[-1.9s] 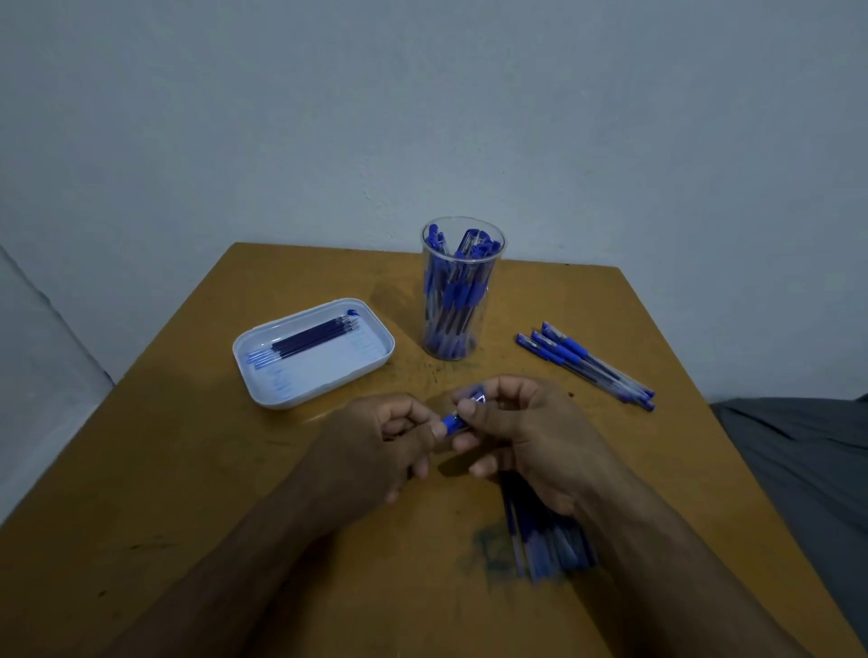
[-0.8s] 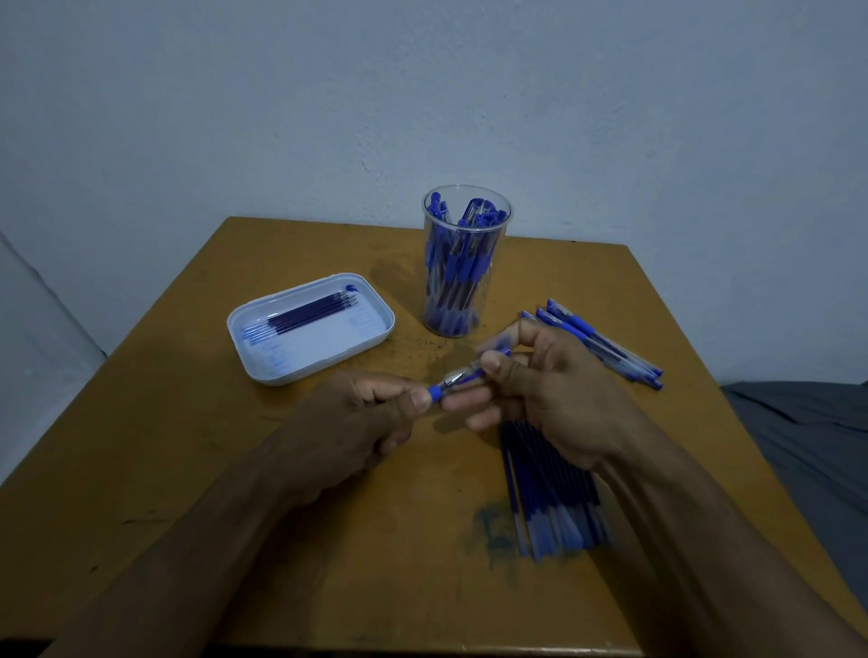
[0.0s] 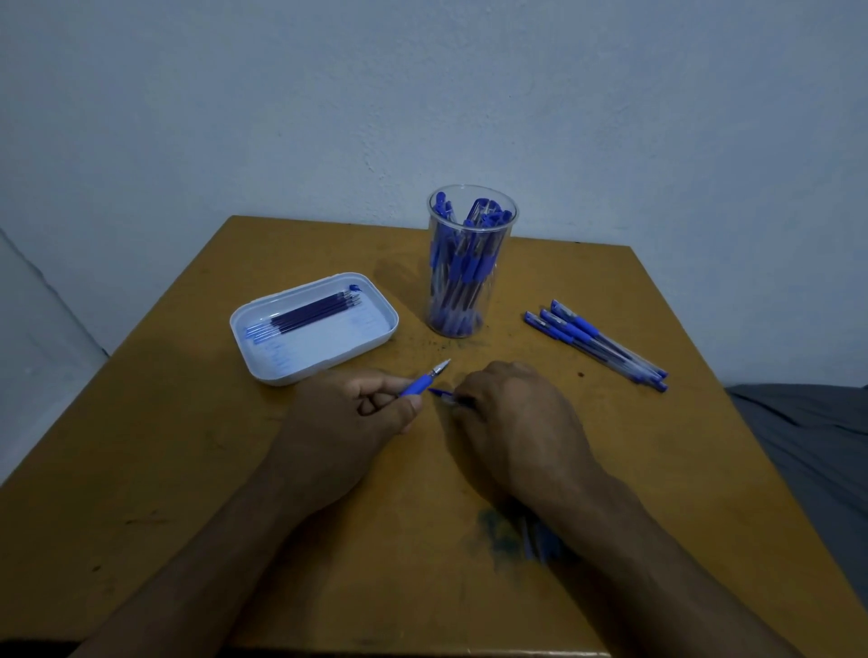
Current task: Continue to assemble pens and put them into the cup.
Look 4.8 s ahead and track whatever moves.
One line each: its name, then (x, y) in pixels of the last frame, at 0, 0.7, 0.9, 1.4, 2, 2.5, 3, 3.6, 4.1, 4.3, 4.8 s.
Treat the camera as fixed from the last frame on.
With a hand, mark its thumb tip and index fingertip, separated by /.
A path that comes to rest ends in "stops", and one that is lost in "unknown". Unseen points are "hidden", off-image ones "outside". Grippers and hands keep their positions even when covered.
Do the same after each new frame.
clear pen with blue grip: (411, 389) (428, 404) (428, 403) (427, 403) (428, 400) (416, 378) (419, 383) (426, 387) (425, 388) (424, 386) (432, 391)
small metal pen tip cone: (441, 366) (469, 388) (464, 389) (462, 389) (463, 384) (474, 382) (462, 401) (448, 423) stops
blue ink refill: hidden hidden hidden hidden hidden (447, 352) (452, 360) (462, 366) (480, 355) (538, 341) (570, 467)
left hand: (416, 398)/(424, 381) (435, 412)/(448, 392) (434, 410)/(444, 389) (430, 412)/(441, 391) (432, 409)/(441, 387) (415, 386)/(423, 371) (420, 392)/(426, 375) (426, 398)/(438, 371) (425, 396)/(437, 374) (424, 393)/(434, 373) (429, 398)/(438, 379)
right hand: (453, 394)/(450, 392) (462, 392)/(453, 380) (458, 368)/(462, 386) (464, 380)/(463, 393) (464, 372)/(466, 383) (466, 377)/(470, 383) (444, 411)/(439, 399) (462, 365)/(448, 368) (489, 354)/(481, 341) (545, 327)/(530, 321) (539, 427)/(536, 421)

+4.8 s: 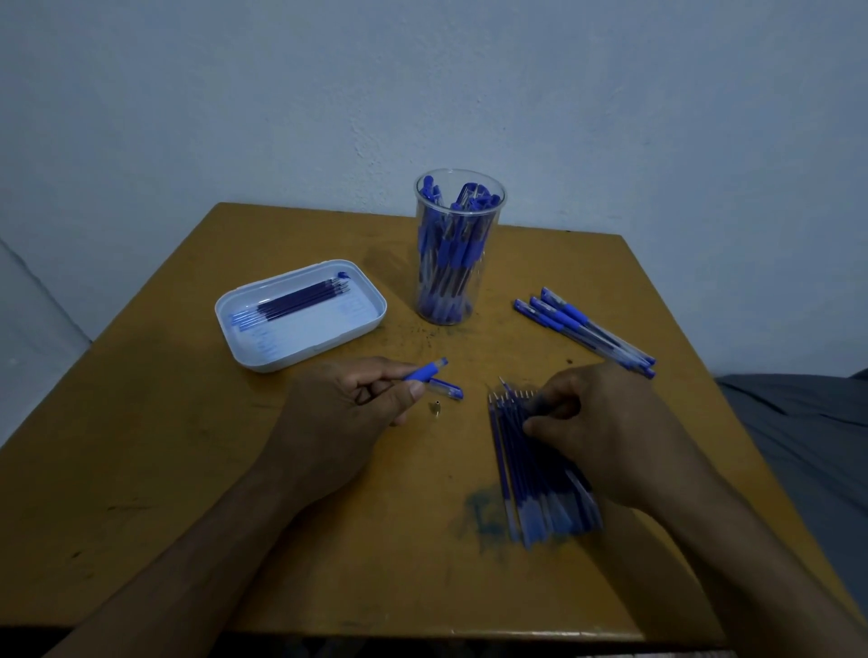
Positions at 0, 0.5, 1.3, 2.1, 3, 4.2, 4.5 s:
clear pen with blue grip: (418, 376) (417, 376) (419, 377) (268, 296) (132, 264) (325, 309) (392, 353)
blue ink refill: hidden hidden hidden hidden (269, 307) (417, 270) (498, 302)
left hand: (415, 383)/(425, 364) (418, 385)/(425, 365) (418, 384)/(426, 365) (265, 300)/(274, 299) (126, 264)/(137, 268) (321, 321)/(328, 304) (388, 363)/(397, 337)
right hand: (526, 412)/(523, 406) (530, 418)/(528, 420) (524, 418)/(527, 422) (350, 349)/(345, 349) (271, 309)/(269, 310) (393, 305)/(384, 298) (469, 321)/(456, 326)

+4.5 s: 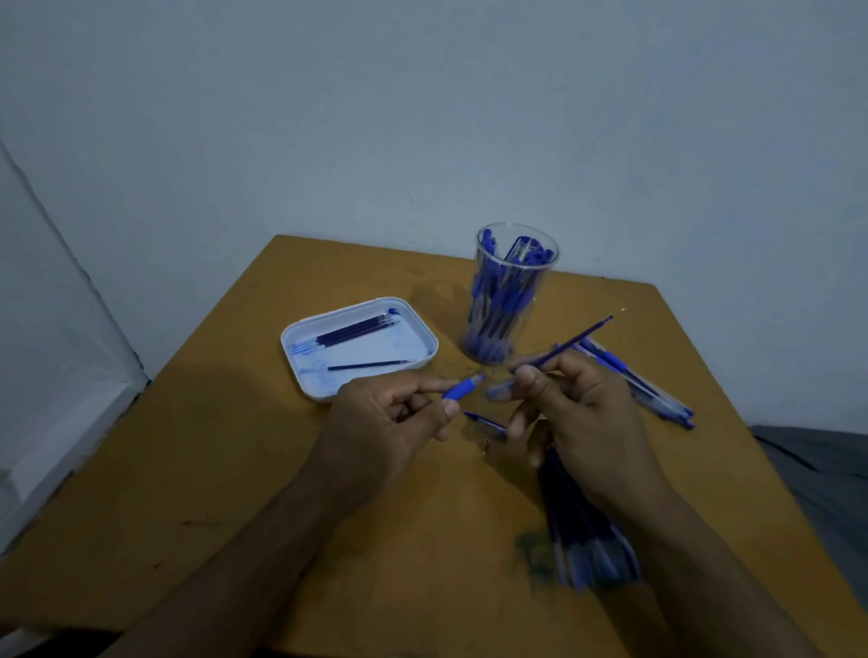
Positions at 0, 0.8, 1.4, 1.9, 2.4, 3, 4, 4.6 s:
clear pen with blue grip: (454, 393) (468, 407) (473, 411) (461, 396) (470, 408) (474, 417) (474, 416) (477, 424)
small metal pen tip cone: (486, 447) (486, 447) (486, 447) (485, 437) (522, 380) (508, 401) (507, 399) (507, 414)
blue ink refill: (556, 351) (564, 362) (517, 385) (493, 373) (503, 389) hidden hidden hidden
left hand: (451, 402)/(460, 379) (465, 422)/(472, 390) (473, 423)/(478, 392) (457, 407)/(464, 382) (462, 419)/(474, 394) (470, 427)/(481, 400) (469, 426)/(481, 399) (481, 434)/(487, 402)
right hand: (528, 368)/(514, 371) (534, 369)/(526, 381) (514, 379)/(506, 391) (487, 427)/(479, 417) (535, 378)/(529, 375) (514, 396)/(506, 396) (523, 374)/(514, 412) (510, 396)/(508, 402)

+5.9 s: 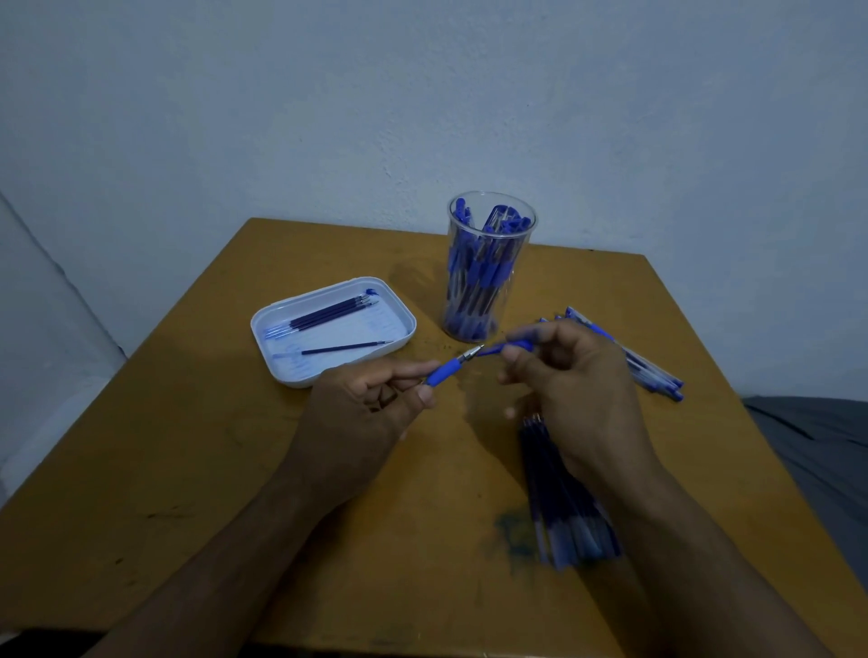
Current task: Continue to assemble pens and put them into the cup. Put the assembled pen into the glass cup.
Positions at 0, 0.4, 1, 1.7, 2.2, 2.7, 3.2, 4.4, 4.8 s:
clear pen with blue grip: (437, 376) (448, 382) (449, 381) (465, 372) (544, 230) (528, 143) (478, 268) hidden hidden
blue and clear pen cap: (506, 347) (501, 352) (495, 360) (528, 335) (655, 107) outside hidden hidden hidden
clear pen with blue grip: hidden hidden hidden hidden hidden hidden hidden (606, 355) (544, 310)
blue and clear pen cap: hidden hidden hidden hidden hidden hidden hidden (547, 328) (543, 305)
left hand: (425, 390)/(437, 359) (439, 395)/(449, 364) (436, 393)/(442, 370) (434, 405)/(439, 355) (455, 399)/(453, 362) stops
right hand: (507, 345)/(508, 338) (510, 348)/(519, 347) (499, 358)/(509, 360) (515, 339)/(536, 324) (588, 163)/(618, 130) (564, 71)/(573, 28) (496, 210)/(494, 231) (546, 326)/(545, 324) (538, 306)/(542, 303)

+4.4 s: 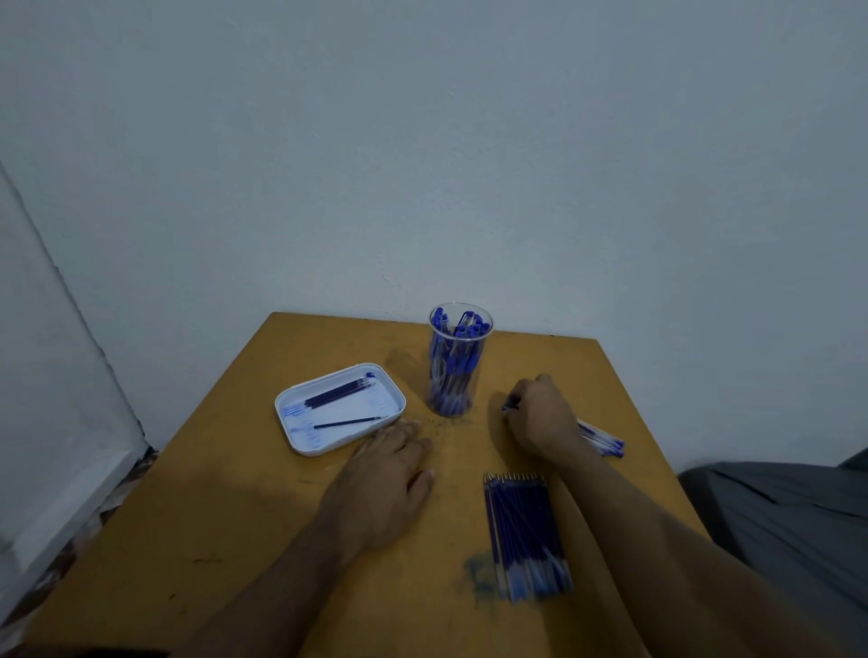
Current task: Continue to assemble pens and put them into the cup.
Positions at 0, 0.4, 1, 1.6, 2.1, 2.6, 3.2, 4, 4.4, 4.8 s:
clear pen with blue grip: (559, 426) (505, 391) (435, 477) (435, 468) (437, 472) (415, 439) (418, 451) (434, 472) stops
blue and clear pen cap: (511, 404) (504, 387) (454, 453) (460, 450) (460, 458) (466, 434) (442, 465) (446, 469) stops
small metal pen tip cone: hidden hidden hidden hidden hidden (426, 425) (437, 434) (453, 465) stops
left hand: (434, 465)/(432, 431) (435, 466)/(434, 431) (442, 446)/(445, 473) (440, 464)/(444, 489) (443, 465)/(435, 504) (412, 431)/(433, 443) (420, 454)/(419, 448) (437, 477)/(445, 463) stops
right hand: (510, 402)/(511, 401) (500, 388)/(504, 385) (451, 437)/(453, 444) (450, 452)/(448, 453) (455, 458)/(456, 456) (474, 427)/(466, 432) (448, 467)/(443, 465) (454, 452)/(457, 466) stops

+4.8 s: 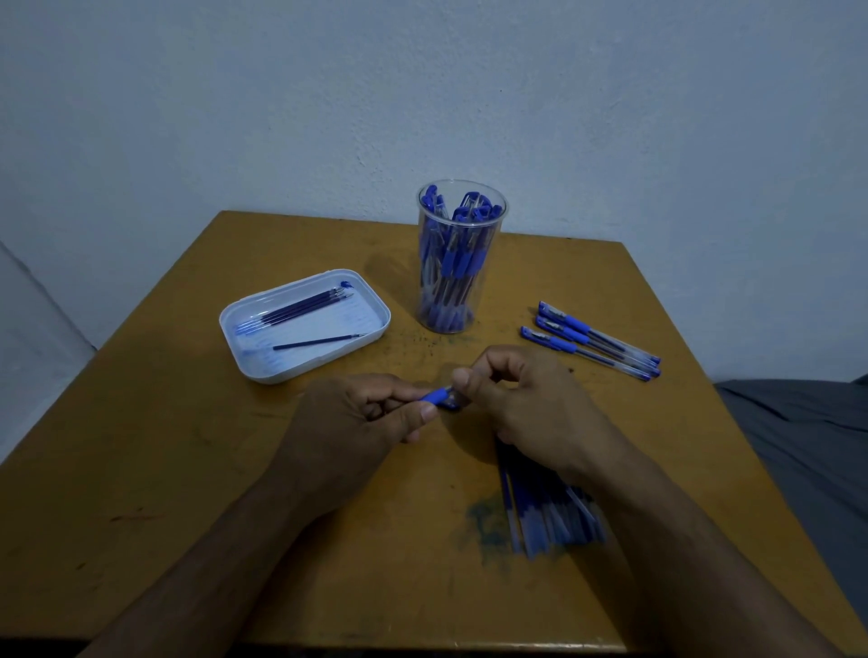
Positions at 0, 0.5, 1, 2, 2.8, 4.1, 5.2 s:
clear pen with blue grip: (429, 399) (429, 397) (417, 379) (412, 382) (417, 388) (422, 390) (414, 380)
small metal pen tip cone: (457, 387) (461, 381) (477, 355) (436, 421) stops
blue ink refill: hidden hidden (447, 354) (447, 356) (509, 329) (559, 461) (549, 462)
left hand: (431, 406)/(437, 389) (430, 404)/(437, 388) (416, 387)/(422, 375) (409, 390)/(420, 371) (413, 396)/(426, 378) (416, 399)/(430, 381) (407, 390)/(420, 375)
right hand: (455, 370)/(462, 397) (458, 391)/(454, 373) (476, 355)/(477, 359) (449, 363)/(436, 364) (526, 320)/(514, 306) (535, 417)/(528, 415) (511, 404)/(514, 409)

